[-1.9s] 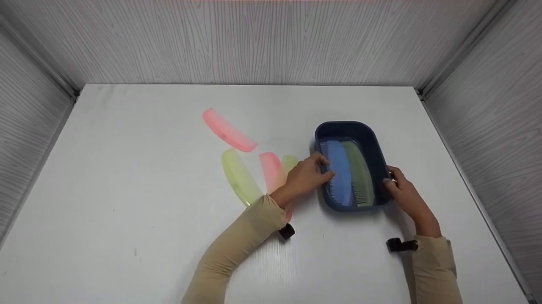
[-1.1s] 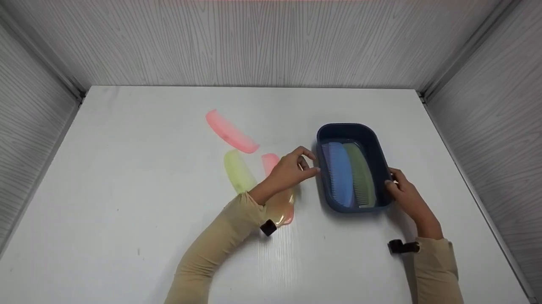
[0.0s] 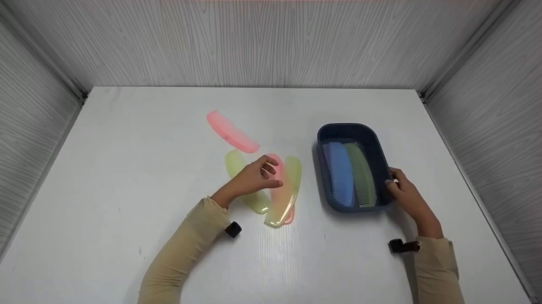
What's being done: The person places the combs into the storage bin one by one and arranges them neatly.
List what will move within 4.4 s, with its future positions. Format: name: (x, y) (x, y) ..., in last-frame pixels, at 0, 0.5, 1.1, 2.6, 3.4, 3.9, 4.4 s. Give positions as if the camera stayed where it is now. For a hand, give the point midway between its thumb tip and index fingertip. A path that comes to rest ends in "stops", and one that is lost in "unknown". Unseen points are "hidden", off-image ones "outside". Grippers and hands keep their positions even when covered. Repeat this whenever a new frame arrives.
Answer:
yellow-green comb: (287, 192) (287, 192) (288, 192) (290, 185) (283, 188) (288, 173) (313, 160)
left hand: (276, 171) (281, 178) (289, 183) (282, 182) (280, 177) (285, 161) (308, 147)

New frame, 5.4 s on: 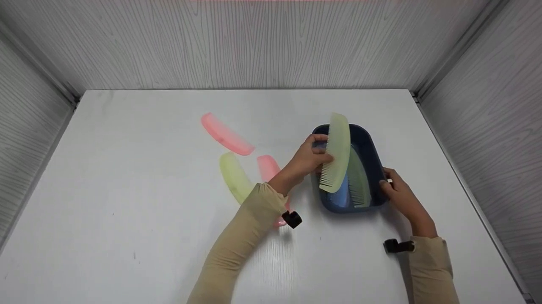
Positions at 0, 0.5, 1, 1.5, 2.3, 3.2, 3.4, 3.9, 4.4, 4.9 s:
yellow-green comb: (336, 153) (348, 155) (357, 154) (360, 163) (360, 171) (357, 173) stops
blue comb: (340, 189) (340, 189) (340, 189) (340, 189) (340, 189) (340, 189) (340, 189) (340, 189) (340, 189) (333, 173)
left hand: (328, 144) (339, 148) (347, 147) (351, 156) (350, 163) (349, 158) (350, 158) (356, 163) (345, 175) (342, 180)

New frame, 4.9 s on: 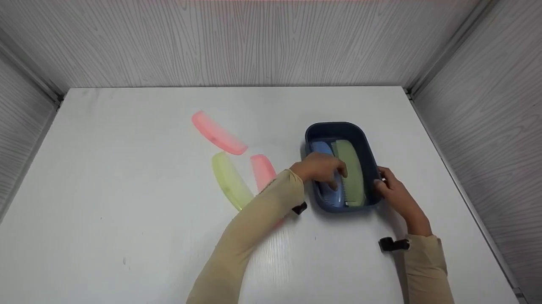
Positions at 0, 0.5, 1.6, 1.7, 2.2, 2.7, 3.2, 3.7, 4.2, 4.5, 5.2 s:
pink comb: (264, 175) (264, 175) (264, 175) (264, 175) (264, 175) (264, 175) (264, 175) (264, 175) (264, 175) (269, 195) (270, 197)
left hand: (337, 179) (335, 177) (331, 177) (330, 177) (329, 177) (335, 168) (306, 155) (270, 160) (261, 169) (257, 169) (261, 172)

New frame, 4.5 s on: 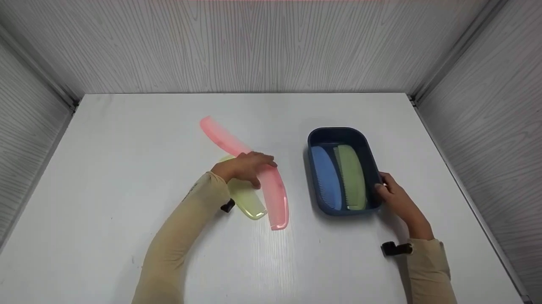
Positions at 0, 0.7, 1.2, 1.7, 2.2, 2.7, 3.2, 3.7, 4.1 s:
pink comb: (274, 193) (276, 195) (282, 196) (286, 194) (285, 193) (284, 188) (291, 181) (305, 181) (325, 177)
left hand: (263, 172) (266, 175) (270, 179) (269, 179) (269, 180) (267, 175) (272, 167) (283, 165) (302, 161)

